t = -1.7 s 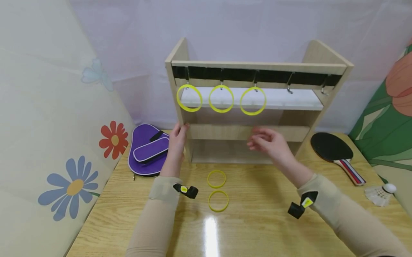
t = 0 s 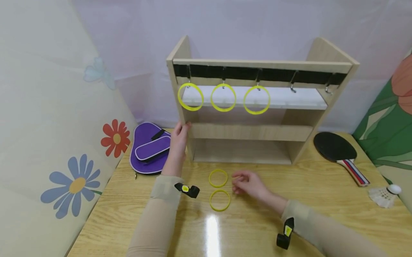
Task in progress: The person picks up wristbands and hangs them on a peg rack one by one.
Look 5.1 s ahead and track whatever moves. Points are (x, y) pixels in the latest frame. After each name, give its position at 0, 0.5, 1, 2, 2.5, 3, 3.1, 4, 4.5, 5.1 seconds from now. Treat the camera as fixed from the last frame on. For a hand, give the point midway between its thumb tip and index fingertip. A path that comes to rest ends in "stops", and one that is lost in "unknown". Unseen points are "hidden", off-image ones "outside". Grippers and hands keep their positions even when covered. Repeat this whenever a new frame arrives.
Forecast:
yellow wristband: (220, 200) (220, 200) (220, 200) (220, 200) (220, 201) (220, 200) (220, 200) (225, 196) (230, 187) (237, 180)
right hand: (220, 179) (217, 183) (216, 184) (213, 189) (212, 191) (213, 190) (213, 190) (218, 186) (224, 178) (231, 171)

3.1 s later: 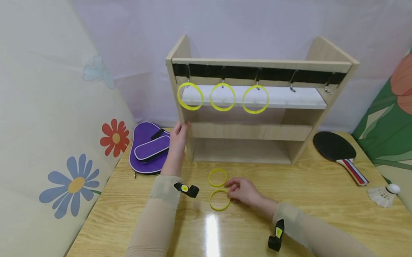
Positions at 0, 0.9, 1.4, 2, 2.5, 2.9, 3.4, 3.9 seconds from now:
yellow wristband: (220, 200) (224, 195) (230, 187) (236, 179) (242, 170) (249, 162) (258, 153) (269, 141)
right hand: (213, 190) (218, 185) (224, 178) (230, 170) (238, 163) (245, 156) (254, 148) (266, 137)

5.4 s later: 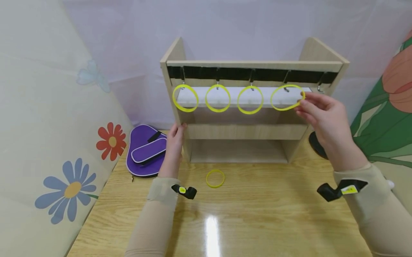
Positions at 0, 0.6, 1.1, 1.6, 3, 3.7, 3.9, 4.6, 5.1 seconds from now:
right hand: (286, 99) (282, 100) (277, 103) (275, 108) (239, 154) (221, 168) (216, 172) (212, 175) (211, 174)

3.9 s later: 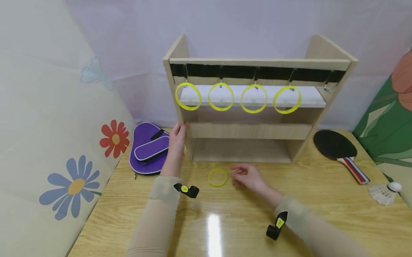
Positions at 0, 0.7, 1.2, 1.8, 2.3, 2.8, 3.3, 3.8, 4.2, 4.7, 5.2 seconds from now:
yellow wristband: (218, 177) (218, 177) (218, 177) (217, 177) (219, 180) (220, 183) (225, 178) (236, 167) (246, 161) (264, 150) (282, 138)
right hand: (218, 171) (214, 173) (213, 173) (211, 174) (214, 175) (214, 176) (221, 171) (233, 161) (242, 155) (259, 144) (278, 134)

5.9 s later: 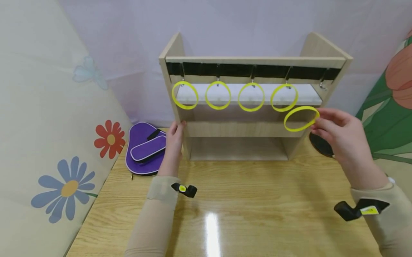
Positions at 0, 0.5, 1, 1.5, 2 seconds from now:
yellow wristband: (301, 119) (317, 98) stops
right hand: (298, 115) (314, 96) (315, 95) (312, 96) (310, 101)

